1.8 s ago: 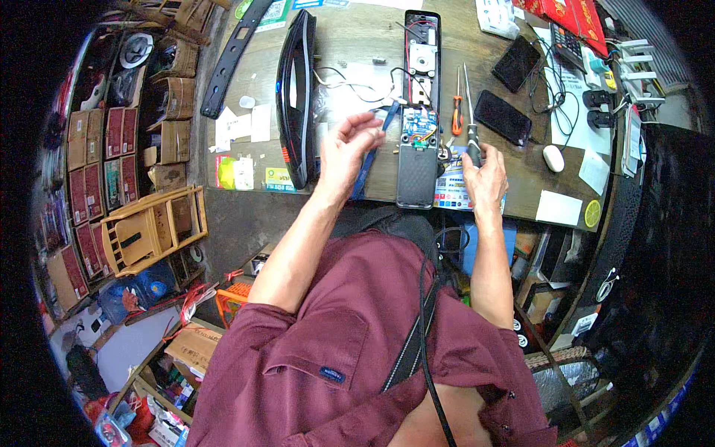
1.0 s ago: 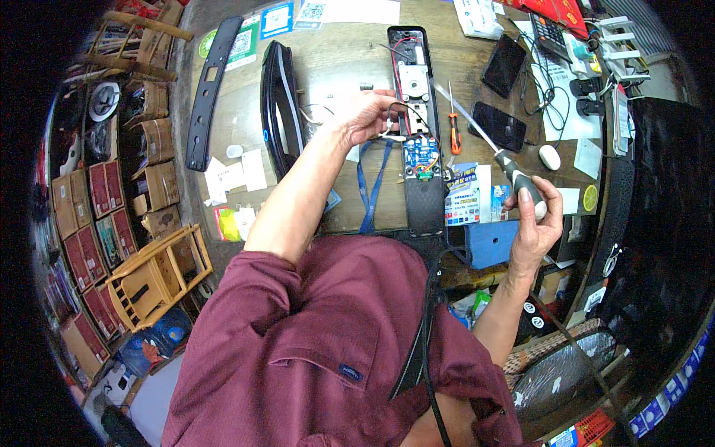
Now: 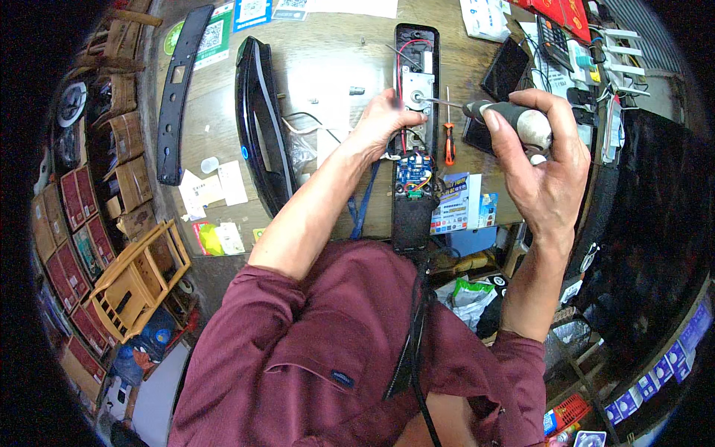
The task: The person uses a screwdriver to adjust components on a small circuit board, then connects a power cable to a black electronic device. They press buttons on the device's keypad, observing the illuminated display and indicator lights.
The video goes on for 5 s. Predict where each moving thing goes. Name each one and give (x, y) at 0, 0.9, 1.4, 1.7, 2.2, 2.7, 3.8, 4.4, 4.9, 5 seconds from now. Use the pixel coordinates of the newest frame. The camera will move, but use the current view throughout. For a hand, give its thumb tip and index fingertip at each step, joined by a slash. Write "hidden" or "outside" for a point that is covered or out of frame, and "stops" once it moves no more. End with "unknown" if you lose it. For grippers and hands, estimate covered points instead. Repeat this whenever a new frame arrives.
left hand: (425, 119)/(418, 100) (408, 110)/(396, 93) (382, 192)/(383, 179) (400, 171)/(416, 173) (408, 191)/(418, 185) (414, 207)/(414, 186) (415, 207)/(416, 188) stops
right hand: (487, 117)/(517, 102) (501, 109)/(522, 100) (503, 110)/(525, 102) (508, 107)/(520, 98) (506, 105)/(522, 95) (493, 104)/(519, 94) (500, 101)/(522, 101) (510, 97)/(516, 97) (529, 77)/(521, 100) (533, 76)/(523, 95)

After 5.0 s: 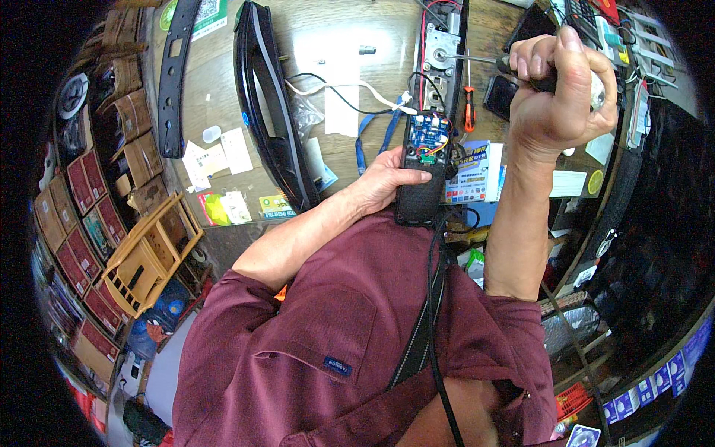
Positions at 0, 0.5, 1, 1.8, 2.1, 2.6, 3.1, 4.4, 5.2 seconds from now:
black smart lock panel with exposed circuit board: (432, 102) (431, 102) (432, 102) (433, 104) (431, 102) (427, 98) (424, 102) (421, 104) (379, 86)
large screwdriver with black and gray handle: (508, 65) (512, 65) (511, 63) (546, 146) (467, 183) (458, 179) (456, 177) (451, 184) (445, 228)
left hand: (428, 178)/(434, 158) (427, 149)/(434, 137) (430, 132)/(436, 127) (412, 141)/(419, 130) (404, 149)/(406, 138) (399, 149)/(400, 134) (396, 147)/(399, 134) (377, 129)/(395, 135) (358, 107)/(396, 108)
right hand: (569, 39)/(558, 59) (577, 41)/(563, 64) (576, 36)/(563, 61) (526, 121)/(524, 125) (442, 177)/(445, 162) (436, 173)/(436, 158) (434, 172)/(436, 155) (426, 178)/(433, 161) (420, 223)/(438, 195)

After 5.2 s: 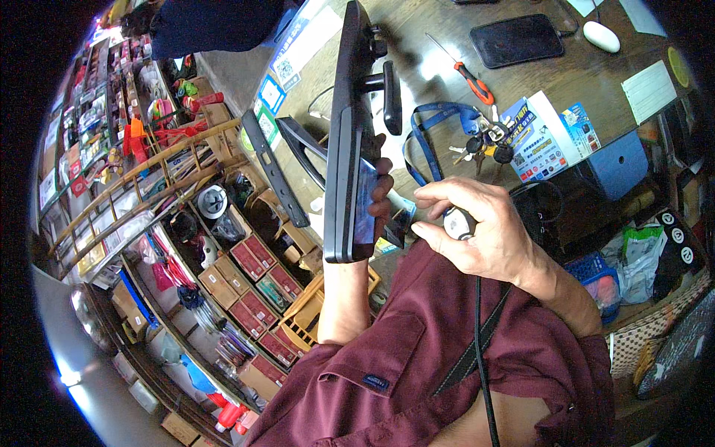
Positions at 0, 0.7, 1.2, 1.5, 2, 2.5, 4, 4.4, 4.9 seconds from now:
black smart lock panel with exposed circuit board: (352, 134) (399, 124) (428, 111) (439, 110) (448, 112) (455, 109) (459, 103) (458, 104) (469, 107)
large screwdriver with black and gray handle: (456, 222) (443, 196) (493, 178) (509, 178) (519, 182) (452, 45) (375, 59) (376, 63) (398, 51)
left hand: (334, 162)/(379, 138) (381, 159)/(415, 152) (422, 138)/(429, 131) (415, 118)/(433, 118) (454, 131)/(465, 121) (478, 139)/(475, 124) (484, 173)/(483, 126) (482, 173)/(483, 128) (482, 180)/(485, 133)
right hand: (424, 226)/(423, 195) (404, 208)/(432, 179) (464, 190)/(462, 172) (483, 191)/(480, 170) (494, 188)/(494, 169) unknown

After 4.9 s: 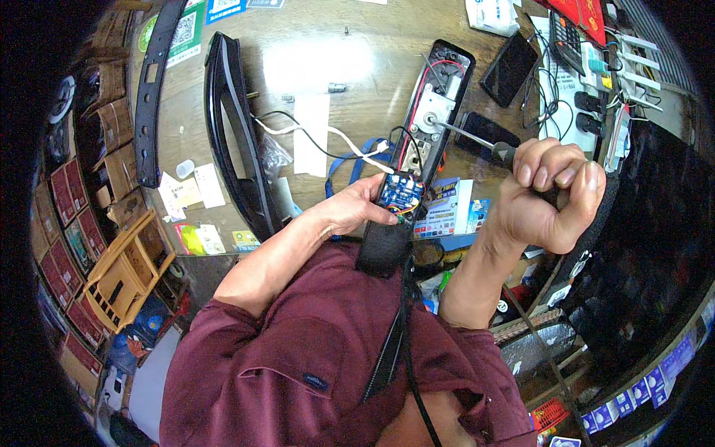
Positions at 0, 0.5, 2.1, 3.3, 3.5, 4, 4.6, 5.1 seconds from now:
black smart lock panel with exposed circuit board: (416, 159) (416, 157) (417, 152) (418, 153) (403, 155) (391, 153) stops
large screwdriver with black and gray handle: (500, 152) (503, 154) (509, 149) (501, 143) (481, 147) (468, 149) (524, 131) (464, 140)
left hand: (394, 225)/(413, 186) (399, 220)/(414, 183) (386, 178)/(394, 166) (392, 191)/(397, 174) (406, 208)/(408, 186) (392, 207)/(381, 201) (389, 204)/(390, 199) (389, 203)/(392, 186)
right hand: (591, 174)/(566, 179) (591, 174)/(565, 180) (580, 175)/(562, 181) (577, 164)/(556, 172) (577, 159)/(546, 170) (569, 158)/(542, 168) (544, 167)/(547, 164) (414, 180)/(431, 178)

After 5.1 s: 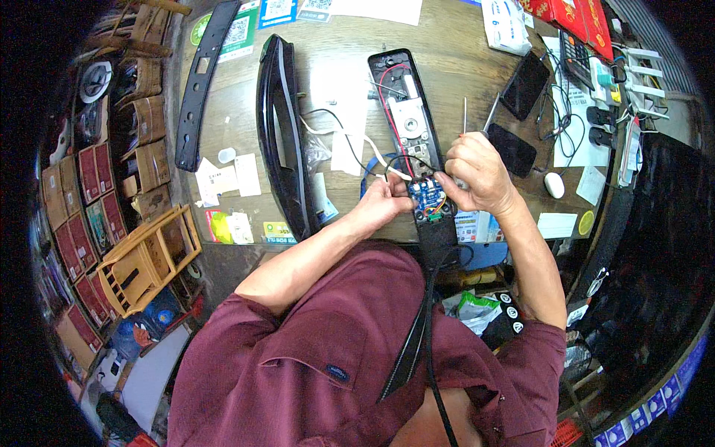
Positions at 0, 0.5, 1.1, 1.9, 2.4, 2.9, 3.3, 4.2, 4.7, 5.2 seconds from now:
black smart lock panel with exposed circuit board: (419, 159) (419, 159) (418, 158) (418, 156) (417, 154) (423, 155) (429, 155) (430, 155) (438, 148) (414, 144)
large screwdriver with black and gray handle: (484, 134) (491, 155) (496, 158) stops
small screwdriver with orange handle: (465, 129) (465, 129) (468, 139) (445, 135) (420, 126) (425, 129) (435, 132) (456, 157) stops
left hand: (416, 203)/(420, 188) (385, 126)/(375, 105) (397, 98)/(414, 104) (408, 95)/(428, 106) (407, 91)/(427, 104) (417, 98)/(432, 110) (426, 103)/(436, 113) (426, 98)/(439, 105) (404, 111)/(414, 98) (390, 105)/(387, 100)
right hand: (441, 177)/(456, 175) (472, 206)/(473, 203) (463, 145)/(476, 134) (463, 148)/(464, 142) (444, 146)/(442, 135) (448, 150)/(439, 134) (447, 147)/(448, 140) (435, 194)/(471, 161) (422, 211)/(441, 163) (408, 207)/(410, 168)

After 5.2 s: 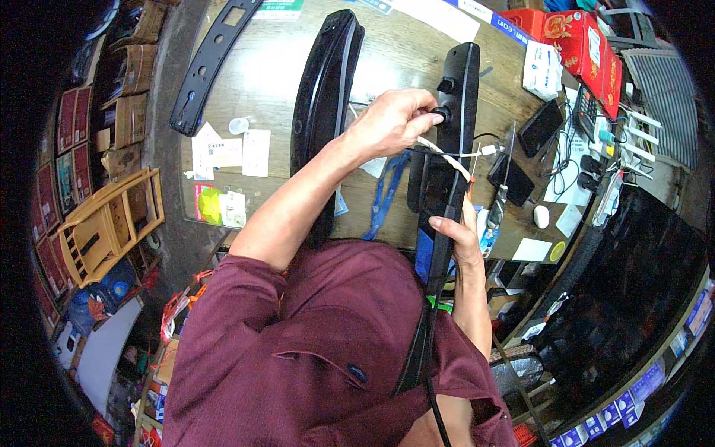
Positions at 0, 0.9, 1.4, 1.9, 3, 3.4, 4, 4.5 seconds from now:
black smart lock panel with exposed circuit board: (449, 163) (441, 157) (445, 158) (437, 160) (445, 163) (439, 149) (438, 148) (443, 153)
left hand: (437, 121)/(432, 113) (426, 115)/(418, 125) (419, 121)/(418, 104) (420, 123)/(415, 120) (350, 94)/(350, 68) (253, 151)/(246, 134) (277, 237)/(269, 222) (270, 207)/(268, 190)
right hand: (434, 221)/(435, 183) (419, 224)/(437, 166) (425, 223)/(432, 176) (411, 230)/(437, 169) (424, 205)/(438, 168) (417, 178)/(449, 150) (419, 169)/(431, 155) (423, 174)/(462, 155)

